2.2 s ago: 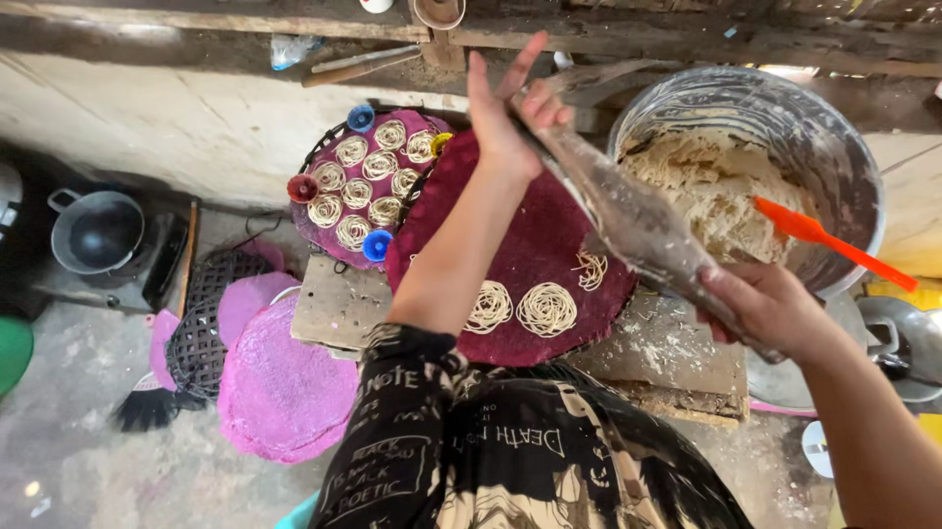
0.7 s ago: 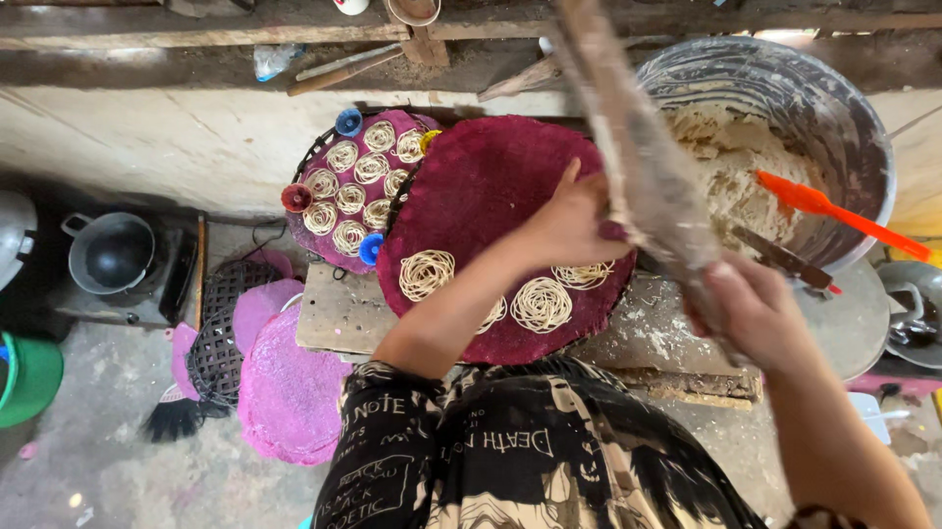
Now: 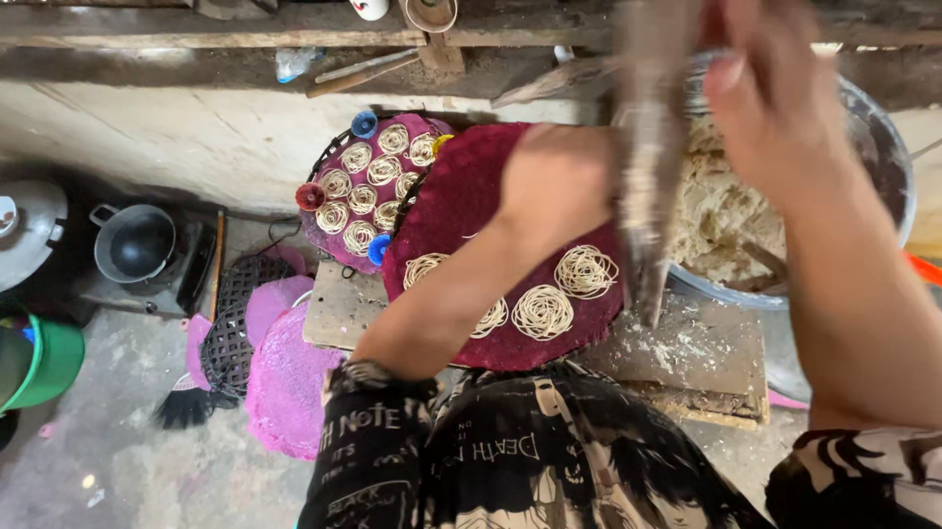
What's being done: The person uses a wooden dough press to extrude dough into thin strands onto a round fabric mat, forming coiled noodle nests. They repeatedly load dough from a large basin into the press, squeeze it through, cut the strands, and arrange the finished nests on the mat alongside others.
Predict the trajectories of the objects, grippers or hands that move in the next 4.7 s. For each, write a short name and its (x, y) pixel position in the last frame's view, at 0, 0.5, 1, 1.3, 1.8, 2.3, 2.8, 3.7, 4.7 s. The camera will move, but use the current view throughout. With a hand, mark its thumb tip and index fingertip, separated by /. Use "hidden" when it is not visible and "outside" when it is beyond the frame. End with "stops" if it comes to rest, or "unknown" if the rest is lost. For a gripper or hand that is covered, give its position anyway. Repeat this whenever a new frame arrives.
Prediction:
wooden press base with metal barrel: (636, 184) (749, 241) (624, 191) (532, 170) (501, 223) (545, 224) (649, 203) (671, 181) (660, 176)
wooden press plunger: (659, 96) (838, 251) (896, 180) (727, 177) (635, 272) (624, 281) (652, 279) (641, 263) (661, 251)
wooden dough spatula: (765, 260) (765, 260) (765, 260) (776, 256) (762, 264) (740, 254) (867, 202) (882, 156) (893, 171)
left hand: (605, 176)/(598, 163) (678, 245)/(684, 227) (648, 215)/(667, 180) (606, 199)/(602, 162) (555, 245)/(549, 223) (564, 246)/(571, 225) (643, 231)/(642, 185) (640, 203)/(636, 181) (651, 187)/(648, 160)
right hand: (702, 83)/(725, 43) (794, 223)/(810, 196) outside (719, 250)/(739, 244) (774, 263)/(778, 264) (728, 257)/(737, 257) (898, 257)/(865, 230) outside (933, 205)/outside

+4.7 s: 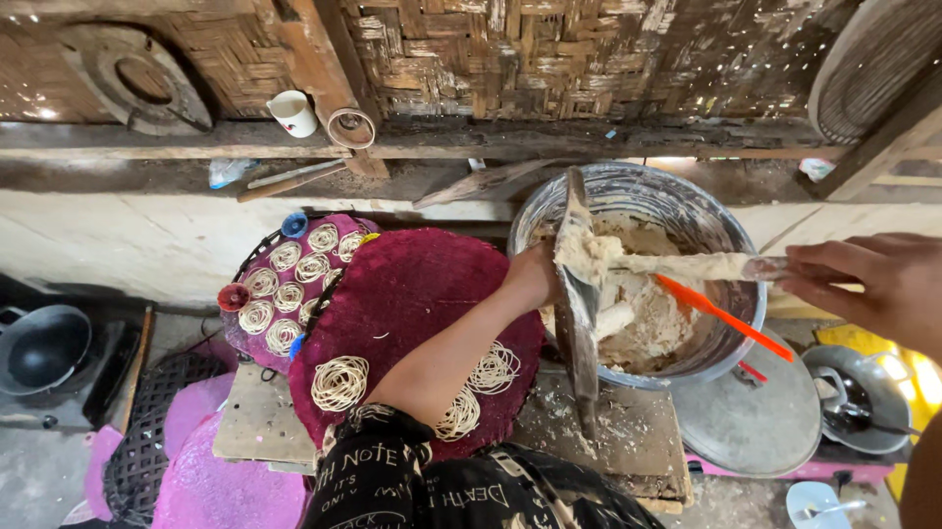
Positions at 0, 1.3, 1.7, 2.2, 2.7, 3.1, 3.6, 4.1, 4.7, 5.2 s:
wooden press base with metal barrel: (577, 264) (586, 269) (573, 251) (586, 261) (593, 249) (594, 242) (612, 255) (594, 242) (609, 239) (446, 210)
wooden press plunger: (589, 331) (567, 349) (570, 336) (574, 340) (613, 321) (599, 323) (598, 330) (600, 324) (593, 318) (581, 327)
wooden dough spatula: (714, 266) (714, 277) (698, 256) (731, 242) (647, 246) (677, 253) (670, 257) (673, 259) (729, 256) (678, 349)
left hand: (571, 274)/(566, 251) (573, 284)/(577, 271) (559, 270)/(558, 255) (583, 280)/(579, 260) (576, 264)/(556, 227) (591, 263)/(574, 230) (602, 257)/(595, 234) (593, 253)/(584, 225) (593, 259)/(585, 240) (506, 272)/(509, 236)
right hand: (775, 283)/(784, 257) (671, 285)/(649, 272) (762, 274)/(773, 242) (649, 278)/(646, 254) (673, 278)/(681, 262) (705, 290)/(728, 279) (680, 278)/(701, 268) (698, 295)/(707, 283) (767, 283)/(765, 275) (636, 340)/(574, 341)

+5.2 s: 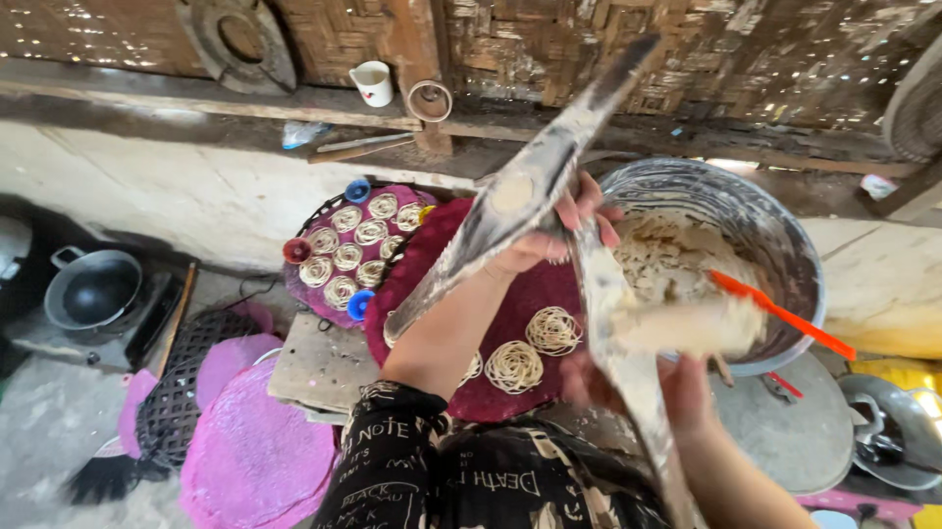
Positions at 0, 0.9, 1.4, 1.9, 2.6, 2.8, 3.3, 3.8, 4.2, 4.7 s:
wooden press base with metal barrel: (512, 194) (516, 306) (522, 288) (553, 303) (545, 309) (555, 310) (551, 327) (541, 286) (514, 286) (507, 285)
wooden press plunger: (626, 326) (544, 273) (570, 274) (605, 274) (591, 299) (608, 307) (597, 327) (569, 260) (538, 265) (533, 262)
left hand: (565, 260)/(571, 226) (520, 338)/(529, 294) (538, 327)/(544, 257) (458, 186)/(490, 148) (415, 175)/(451, 188) (427, 188)/(459, 206) (446, 208)/(471, 228) (399, 137)/(460, 111) (379, 173)/(420, 150) (364, 171)/(406, 145)
right hand: (675, 348)/(610, 342) (562, 385)/(574, 301) (640, 370)/(585, 325) (690, 329)/(622, 336) (672, 374)/(661, 382) (686, 384)/(680, 382) (669, 400)/(663, 408) (652, 321)/(628, 333) (613, 307)/(612, 332) (606, 315)/(629, 331)

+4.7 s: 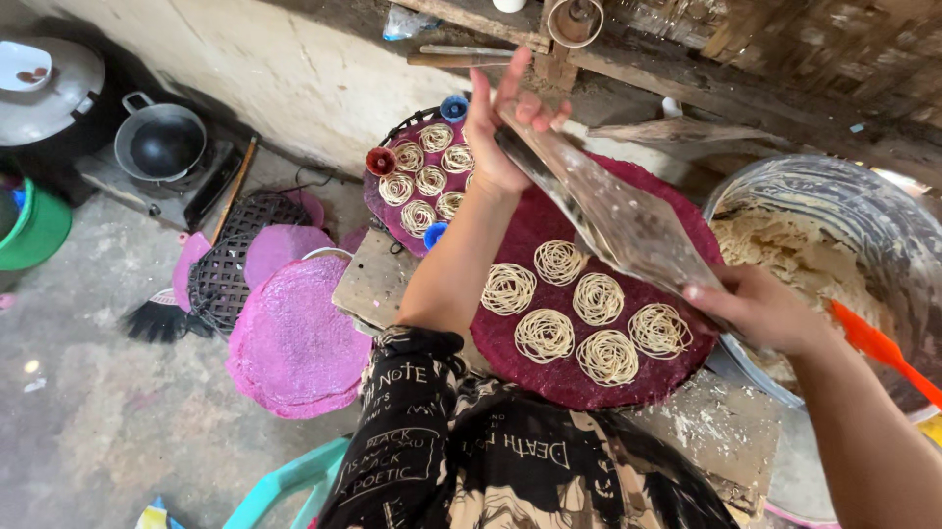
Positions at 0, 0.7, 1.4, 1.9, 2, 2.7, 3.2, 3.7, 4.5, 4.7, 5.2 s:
wooden press base with metal barrel: (589, 238) (601, 250) (532, 201) (537, 201) (547, 194) (523, 205) (590, 178) (716, 272) (454, 235) (338, 259) (240, 320)
wooden press plunger: (626, 220) (635, 235) (556, 182) (570, 193) (581, 188) (549, 201) (612, 143) (801, 323) (665, 221) (495, 192) (349, 236)
round maroon fabric mat: (592, 279) (592, 279) (592, 279) (592, 279) (592, 279) (592, 279) (592, 279) (592, 279) (592, 279) (592, 279) (577, 265)
left hand: (468, 71)/(525, 49) (490, 79)/(551, 56) (397, 48)/(444, 15) (392, 52)/(442, 20) (401, 57)/(449, 23) (399, 73)/(447, 42) (603, 188)/(596, 149) (659, 296)/(661, 275) (520, 223)/(518, 179) (382, 237)/(365, 207) (261, 305)/(242, 287)
right hand: (685, 296)/(696, 316) (705, 300)/(692, 302) (623, 220)/(618, 262) (646, 240)/(637, 245) (655, 234)/(659, 229) (612, 247)/(612, 245) (661, 231)/(629, 262) (746, 322)/(781, 281) (788, 270)/(827, 254) (598, 232)/(590, 211) (589, 230)/(563, 222)

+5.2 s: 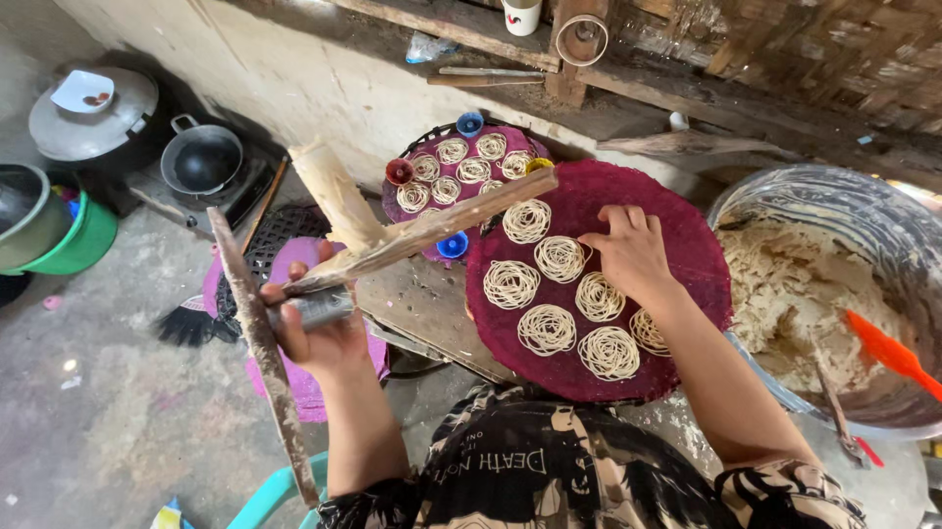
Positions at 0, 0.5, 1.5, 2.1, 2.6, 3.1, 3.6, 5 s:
wooden press base with metal barrel: (269, 323) (274, 323) (293, 292) (330, 271) (357, 242) (387, 243) (360, 255) (748, 292)
wooden press plunger: (375, 247) (388, 245) (428, 239) (471, 259) (503, 262) (529, 271) (509, 284) (742, 330)
wooden dough spatula: (832, 400) (832, 400) (832, 400) (842, 392) (848, 387) (822, 382) (836, 394) outside
left hand: (290, 309)/(274, 291) (297, 306)/(280, 289) (323, 288)/(310, 261) (368, 273)/(354, 248) (393, 262)/(383, 232) (429, 263)/(408, 222) (410, 283)/(383, 233) (736, 309)/(745, 281)
right hand: (610, 250)/(584, 241) (612, 250)/(584, 238) (701, 290)/(696, 296) (730, 381)/(743, 371) (831, 392)/(835, 391) (808, 368)/(820, 378) (844, 419)/(835, 428) outside

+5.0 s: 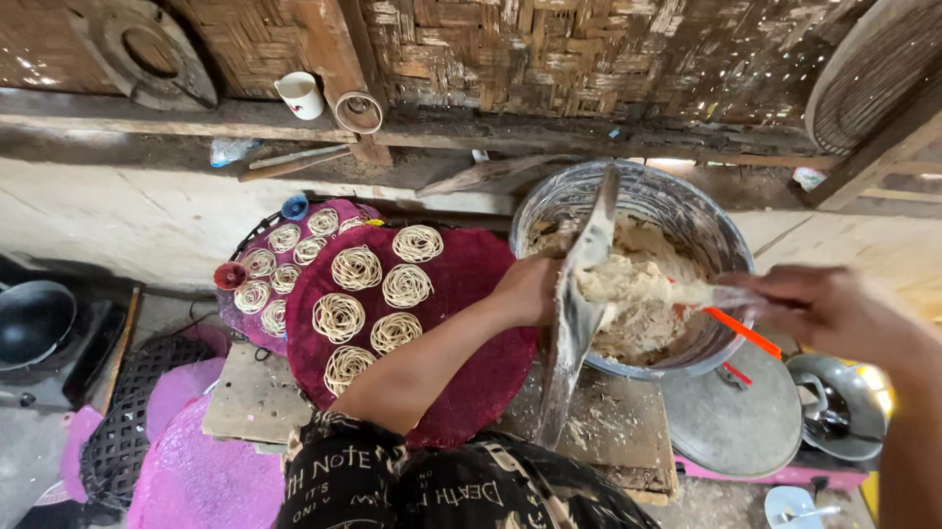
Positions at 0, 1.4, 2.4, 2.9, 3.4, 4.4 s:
wooden press base with metal barrel: (581, 287) (550, 260) (587, 292) (538, 246) (566, 259) (469, 235)
wooden press plunger: (589, 320) (567, 334) (566, 353) (574, 327) (587, 332) (544, 317)
wooden dough spatula: (699, 294) (712, 263) (731, 278) (696, 258) (645, 271) (677, 348)
left hand: (577, 304)/(577, 278) (557, 277)/(556, 256) (581, 308)/(579, 283) (552, 261)/(545, 246) (562, 270)/(552, 244) (513, 264)/(511, 221)
right hand: (740, 318)/(717, 278) (723, 278)/(749, 264) (677, 302)/(677, 293) (733, 293)/(749, 284) (675, 305)/(692, 292) (675, 322)/(688, 307)

